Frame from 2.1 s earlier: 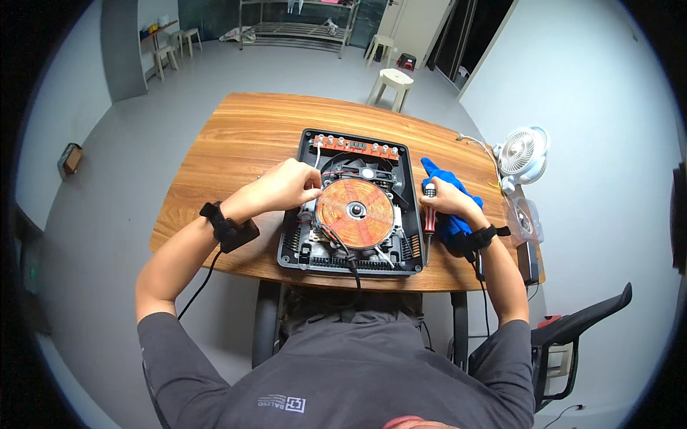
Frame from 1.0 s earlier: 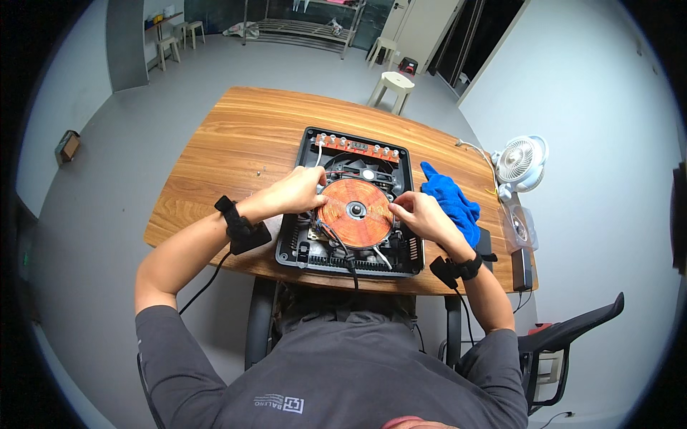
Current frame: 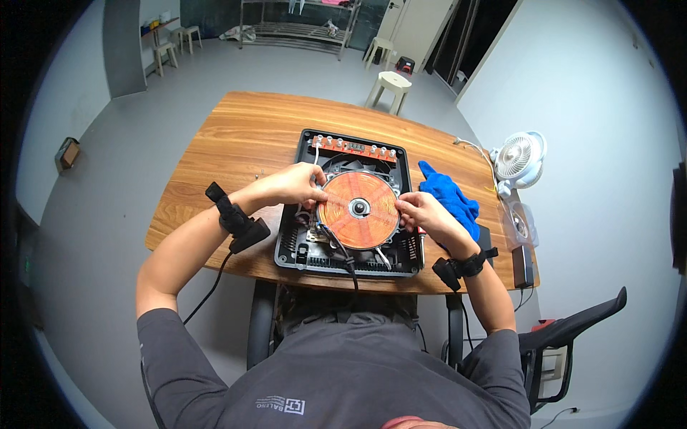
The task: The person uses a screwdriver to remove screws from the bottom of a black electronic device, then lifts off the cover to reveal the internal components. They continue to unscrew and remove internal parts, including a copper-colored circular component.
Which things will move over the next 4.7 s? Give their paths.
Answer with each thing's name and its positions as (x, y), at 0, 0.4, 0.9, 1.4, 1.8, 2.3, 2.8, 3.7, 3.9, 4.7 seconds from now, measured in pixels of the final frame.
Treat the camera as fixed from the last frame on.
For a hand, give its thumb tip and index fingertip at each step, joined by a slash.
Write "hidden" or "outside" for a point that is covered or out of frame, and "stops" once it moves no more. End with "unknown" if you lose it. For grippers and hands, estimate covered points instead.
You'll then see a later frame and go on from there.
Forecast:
round copper induction coil: (359, 209) (373, 190) (374, 181) (372, 186) (374, 187) (359, 206) stops
red and black screwdriver with white cap: (422, 219) (422, 219) (422, 219) (422, 219) (422, 219) (420, 217) (456, 160) (326, 163) stops
left hand: (326, 198)/(321, 188) (340, 178)/(339, 170) (346, 167)/(343, 163) (344, 175)/(339, 168) (338, 180)/(337, 175) (322, 190)/(327, 183) (339, 191)/(344, 179) (326, 196)/(320, 189) stops
right hand: (396, 202)/(395, 215) (409, 182)/(405, 194) (404, 177)/(404, 191) (402, 180)/(406, 188) (422, 183)/(427, 186) (411, 203)/(418, 199) (468, 141)/(474, 138) (327, 175)/(334, 145) (326, 171)/(333, 141) (325, 168)/(327, 141)

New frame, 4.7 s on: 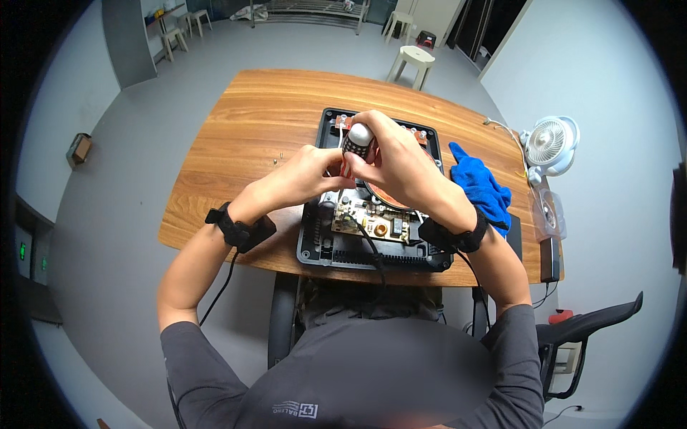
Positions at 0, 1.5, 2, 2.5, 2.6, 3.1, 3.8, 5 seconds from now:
red and black screwdriver with white cap: (353, 151) (362, 152) (350, 161) (362, 187) (359, 183) hidden hidden hidden
left hand: (352, 184)/(340, 174) (353, 188)/(340, 173) (342, 168)/(336, 160) (343, 168)/(338, 157) (343, 169)/(338, 159) (333, 166)/(329, 152) (338, 159)/(335, 139) (338, 163)/(333, 149)
right hand: (350, 155)/(352, 124) (342, 153)/(359, 130) (328, 139)/(345, 134) (333, 146)/(340, 141) (330, 149)/(334, 141) (326, 146)/(339, 143) (319, 139)/(336, 136) (323, 151)/(322, 132)

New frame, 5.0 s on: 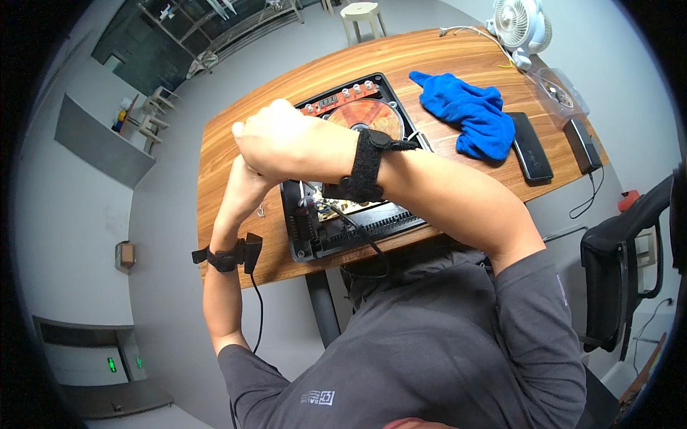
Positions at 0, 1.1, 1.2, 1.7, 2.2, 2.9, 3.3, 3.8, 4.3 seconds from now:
red and black screwdriver with white cap: hidden hidden hidden hidden hidden (256, 141) (255, 134) (277, 147) (288, 157)
small metal screw: hidden hidden hidden hidden hidden hidden (304, 186) (259, 186) (263, 192)
left hand: (290, 163)/(283, 153) (296, 170)/(290, 166) (294, 173)/(289, 169) (291, 177)/(285, 168) (292, 172)/(286, 169) (303, 193)/(304, 184) (302, 189)/(302, 183) (256, 185)/(253, 184) (261, 189)/(257, 188)
right hand: (264, 165)/(257, 149) (257, 157)/(264, 142) (259, 156)/(261, 136) (262, 162)/(262, 134) (265, 155)/(263, 128) (259, 143)/(265, 122) (252, 137)/(262, 113) (260, 136)/(270, 110) (269, 146)/(279, 118)

